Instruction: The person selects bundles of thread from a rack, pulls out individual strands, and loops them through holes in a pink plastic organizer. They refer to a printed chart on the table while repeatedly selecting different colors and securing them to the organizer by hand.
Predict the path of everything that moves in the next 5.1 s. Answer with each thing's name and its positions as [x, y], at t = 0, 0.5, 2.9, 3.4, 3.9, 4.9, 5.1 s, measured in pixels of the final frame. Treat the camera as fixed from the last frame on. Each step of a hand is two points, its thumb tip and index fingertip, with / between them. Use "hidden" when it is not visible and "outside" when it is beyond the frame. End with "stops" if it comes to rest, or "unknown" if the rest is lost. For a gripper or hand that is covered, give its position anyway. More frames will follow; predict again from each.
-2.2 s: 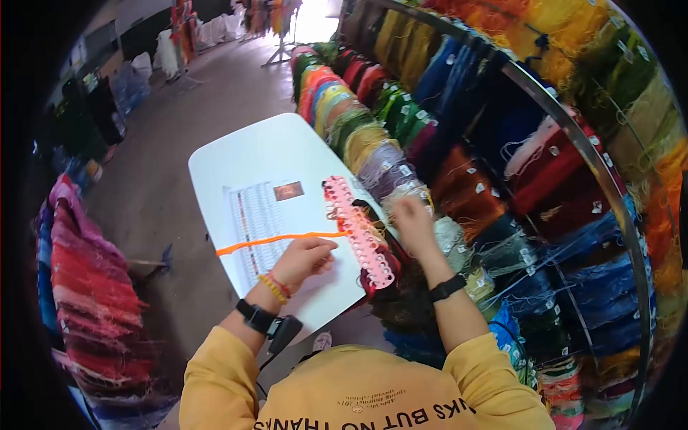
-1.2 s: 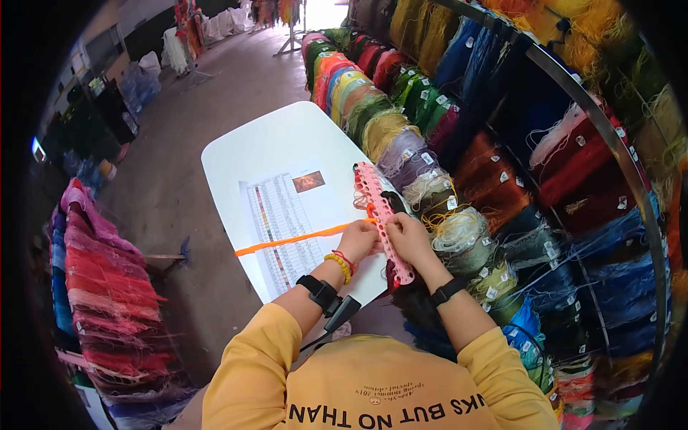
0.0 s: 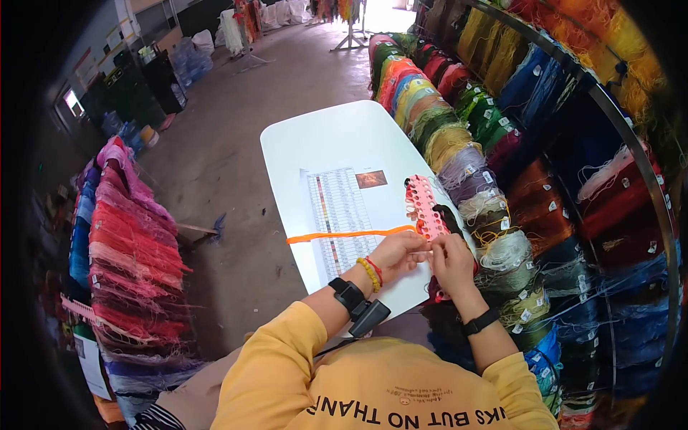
pink plastic thread organizer: [432, 228] [431, 229] [524, 263] [524, 263] [524, 263] [438, 238] [437, 238]
cream thread strand: [428, 246] [373, 247] hidden hidden hidden [366, 245] [366, 245]
left hand: [423, 236]/[426, 239] [326, 223]/[323, 235] unknown

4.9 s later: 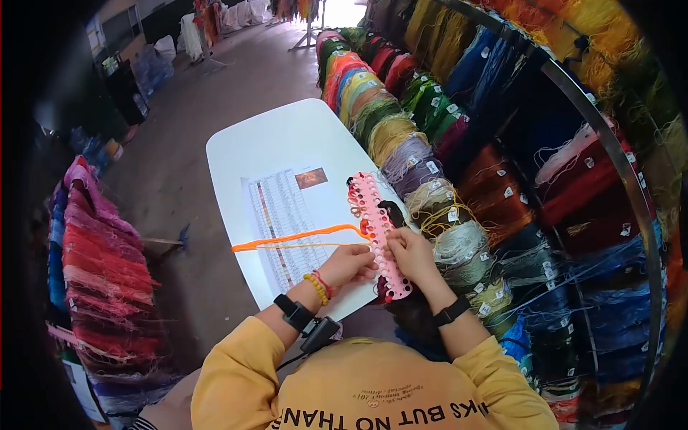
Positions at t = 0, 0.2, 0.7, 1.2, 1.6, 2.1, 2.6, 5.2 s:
pink plastic thread organizer: [380, 235] [380, 235] [382, 231] [378, 233] [375, 236] [388, 227] [381, 224] [398, 229]
golden yellow thread strand: [430, 220] [429, 220] [431, 221] [425, 225] [381, 250] [272, 261] [294, 258] hidden
left hand: [371, 255]/[374, 255] [374, 249]/[376, 252] [381, 250]/[383, 249] [371, 245]/[375, 247] [369, 246]/[375, 246] [185, 250]/[189, 260] [270, 240]/[269, 228] unknown
right hand: [394, 238]/[392, 234] [392, 245]/[394, 244] [391, 246]/[392, 243] [388, 252]/[390, 247] [382, 267]/[387, 249] [387, 262]/[396, 236] [378, 258]/[384, 236] unknown

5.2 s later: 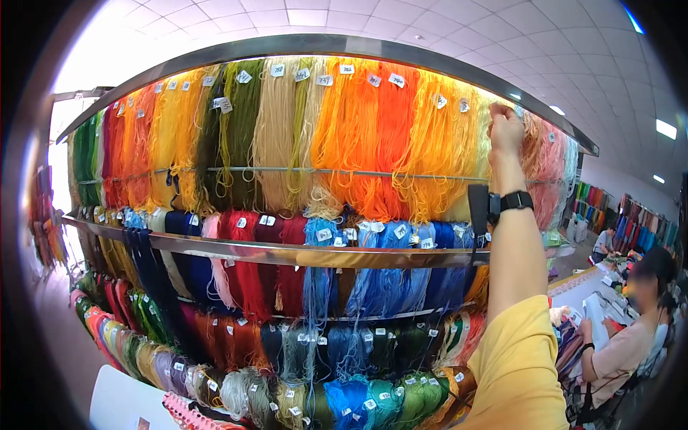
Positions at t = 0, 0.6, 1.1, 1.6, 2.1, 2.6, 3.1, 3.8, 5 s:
pink plastic thread organizer: [196, 416] [196, 416] [205, 428] [203, 425] [204, 425] outside [196, 428] outside [197, 414]
light yellow thread strand: hidden [216, 365] [205, 408] [205, 416] [205, 417] outside outside outside outside

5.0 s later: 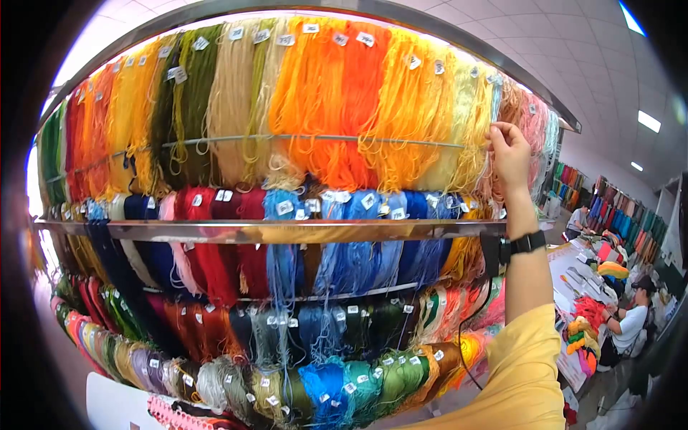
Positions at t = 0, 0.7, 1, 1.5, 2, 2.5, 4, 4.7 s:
pink plastic thread organizer: [183, 417] [183, 417] [183, 417] [183, 417] outside [187, 424] [184, 429] [180, 425]
pale yellow thread strand: hidden hidden hidden [251, 326] [213, 406] outside outside outside

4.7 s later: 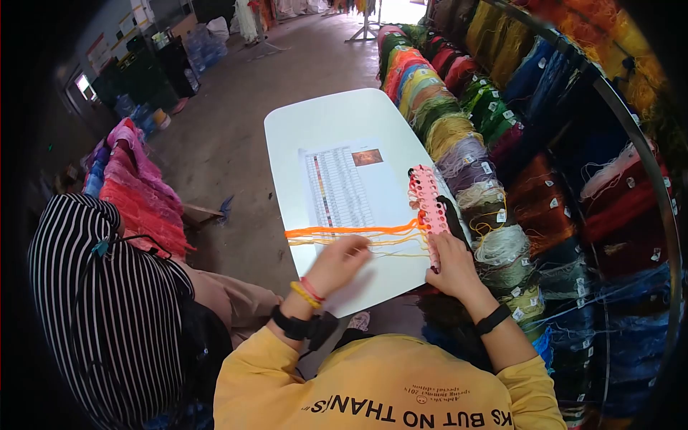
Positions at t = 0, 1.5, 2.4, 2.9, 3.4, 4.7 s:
pink plastic thread organizer: [432, 215] [448, 233] stops
left hand: [367, 254]/[366, 245] [513, 348]/[512, 335] [554, 385]/[557, 372] unknown

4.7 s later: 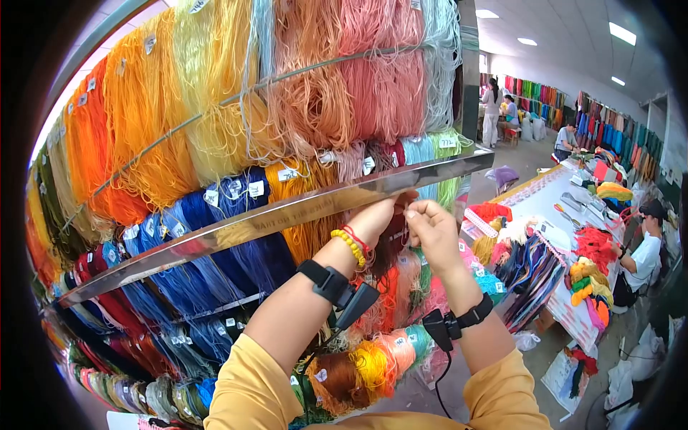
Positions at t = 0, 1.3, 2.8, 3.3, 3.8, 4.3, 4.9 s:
pink plastic thread organizer: [145, 426] [145, 426] [145, 426] [145, 426] [145, 426] outside outside
dark brown thread strand: [406, 210] [462, 383] hidden outside outside outside outside
left hand: [402, 180]/[412, 187] [396, 207]/[402, 209] unknown
right hand: [409, 211]/[406, 213] [472, 381]/[475, 380] [121, 422]/[106, 405] outside outside outside outside

